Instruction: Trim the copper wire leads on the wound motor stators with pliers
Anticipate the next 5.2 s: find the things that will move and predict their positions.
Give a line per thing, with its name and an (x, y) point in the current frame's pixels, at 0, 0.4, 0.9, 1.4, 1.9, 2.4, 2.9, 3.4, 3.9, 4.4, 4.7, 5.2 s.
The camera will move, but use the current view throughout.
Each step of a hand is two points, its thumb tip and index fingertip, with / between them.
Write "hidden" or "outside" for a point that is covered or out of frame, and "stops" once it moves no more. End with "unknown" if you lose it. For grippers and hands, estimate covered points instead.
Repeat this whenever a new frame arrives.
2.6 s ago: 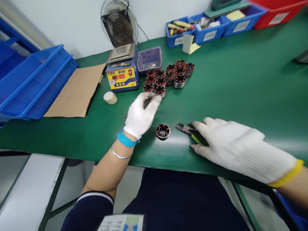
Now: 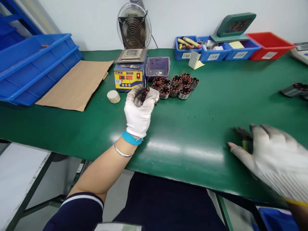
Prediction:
green-handled cutting pliers: (247, 141) (257, 133) stops
copper-wound motor stator: (144, 96) (137, 92) (171, 121) (177, 130) (175, 132) (178, 133) (176, 135) (176, 136) (177, 135) (178, 138) stops
left hand: (156, 89)/(145, 88) (151, 85)/(138, 85) (175, 123)/(173, 108) (182, 131)/(177, 129) (166, 103)/(157, 99) (180, 135)/(186, 115) (182, 140)/(176, 126) (182, 142)/(178, 131) (184, 142)/(180, 131) (177, 141)/(178, 134) (177, 138)/(177, 135) (180, 137)/(180, 141)
right hand: (226, 139)/(238, 124) (162, 139)/(164, 111) (180, 127)/(175, 113) (172, 132)/(171, 123) (173, 139)/(174, 126) (183, 135)/(192, 143) (186, 137)/(191, 143) (186, 138)/(191, 140) (186, 131)/(186, 133) (183, 133)/(187, 140) (183, 134)/(187, 138) (186, 138)/(189, 143)

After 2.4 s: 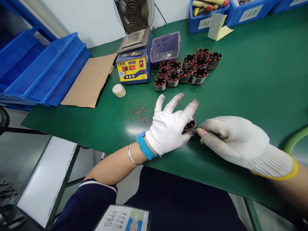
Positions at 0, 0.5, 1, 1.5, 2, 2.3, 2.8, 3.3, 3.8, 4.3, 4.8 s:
copper-wound motor stator: (189, 126) (187, 129) (187, 129) (188, 128) (190, 132) (189, 130) (190, 131) (185, 132) (184, 133) (195, 126) (200, 130)
left hand: (192, 129)/(200, 105) (194, 134)/(187, 118) (195, 137)/(190, 124) (197, 136)/(192, 124) (188, 135)/(190, 128) (189, 132)/(189, 129) (191, 131)/(191, 135) (193, 143)/(194, 122) (185, 141)/(186, 126) (205, 134)/(200, 123) (196, 115)/(183, 123)
right hand: (194, 130)/(207, 139) (199, 132)/(207, 138) (200, 132)/(207, 135) (200, 123)/(200, 127) (196, 126)/(201, 134) (196, 127)/(201, 132) (200, 133)/(204, 138) (204, 143)/(203, 128) (189, 133)/(197, 140) (201, 126)/(205, 137) (216, 128)/(215, 139)

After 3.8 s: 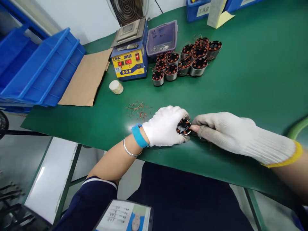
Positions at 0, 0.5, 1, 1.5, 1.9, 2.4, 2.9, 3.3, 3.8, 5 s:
copper-wound motor stator: (184, 127) (195, 119) (201, 122) (202, 129) (194, 117) (189, 125) (183, 117) (182, 117) (191, 122) (197, 123)
left hand: (186, 134)/(186, 120) (206, 126)/(200, 115) (196, 106)/(182, 116) (208, 146)/(186, 136) (210, 123)/(197, 112) (199, 131)/(195, 124) (170, 110)/(180, 105) (190, 122)/(183, 113) (197, 129)/(189, 118) (197, 123)/(201, 123)
right hand: (190, 126)/(198, 134) (201, 118)/(206, 129) (218, 118)/(216, 131) (215, 116)/(219, 132) (207, 117)/(214, 132) (192, 122)/(205, 134) (224, 102)/(229, 109) (201, 121)/(198, 116) (203, 102)/(207, 108) (202, 130)/(207, 129)

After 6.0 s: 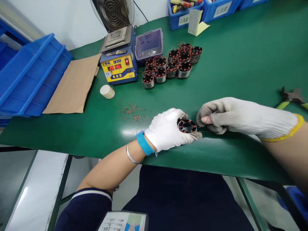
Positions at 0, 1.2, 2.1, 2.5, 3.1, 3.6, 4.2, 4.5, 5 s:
copper-wound motor stator: (187, 126) (187, 125) (185, 123) (186, 125) (191, 122) (195, 130) (192, 124) (191, 115) (188, 116)
left hand: (199, 134)/(186, 120) (198, 135)/(186, 118) (190, 132)/(183, 120) (192, 133)/(183, 121) (196, 113)/(187, 123) (204, 155)/(183, 147) (203, 126)/(195, 123) (197, 127)/(192, 106) (188, 130)/(188, 108)
right hand: (196, 123)/(206, 123) (203, 103)/(204, 104) (197, 124)/(199, 118) (195, 126)/(197, 125) (203, 121)/(203, 123) (195, 126)/(207, 133) (197, 120)/(206, 128) (196, 121)/(203, 126) (193, 119)/(201, 125)

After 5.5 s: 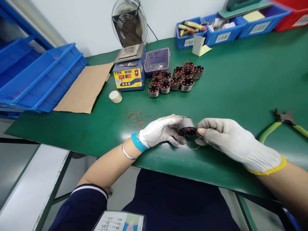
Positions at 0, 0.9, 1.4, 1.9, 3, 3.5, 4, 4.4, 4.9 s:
copper-wound motor stator: (187, 127) (187, 136) (179, 131) (180, 131) (185, 133) (185, 134) (186, 133) (183, 132) (183, 132)
left hand: (186, 119)/(187, 123) (197, 148)/(185, 118) (186, 144)/(181, 120) (186, 141)/(181, 126) (192, 142)/(181, 132) (190, 140)/(185, 130) (191, 141)/(185, 129) (190, 139)/(181, 128) (188, 140)/(183, 129)
right hand: (191, 130)/(198, 136) (191, 131)/(197, 137) (209, 118)/(212, 109) (188, 133)/(184, 126) (181, 139)/(184, 125) (202, 133)/(199, 127) (199, 133)/(198, 134) (196, 132)/(193, 132) (196, 131)/(194, 133)

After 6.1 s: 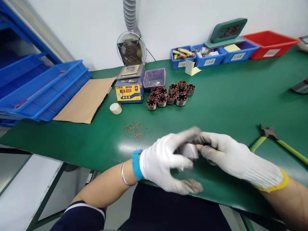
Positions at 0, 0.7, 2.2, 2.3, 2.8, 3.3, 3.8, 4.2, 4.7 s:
copper-wound motor stator: (189, 151) (189, 151) (180, 145) (179, 146) (179, 143) (179, 144) (178, 145) (177, 144) (181, 145)
left hand: (195, 182)/(184, 167) (200, 174)/(185, 160) (184, 153)/(180, 137) (184, 154)/(179, 137) (187, 148)/(174, 134) (188, 151)/(175, 135) (186, 149)/(174, 136) (187, 150)/(175, 142) (196, 153)/(178, 143)
right hand: (194, 147)/(197, 152) (191, 147)/(199, 154) (197, 137)/(195, 122) unknown

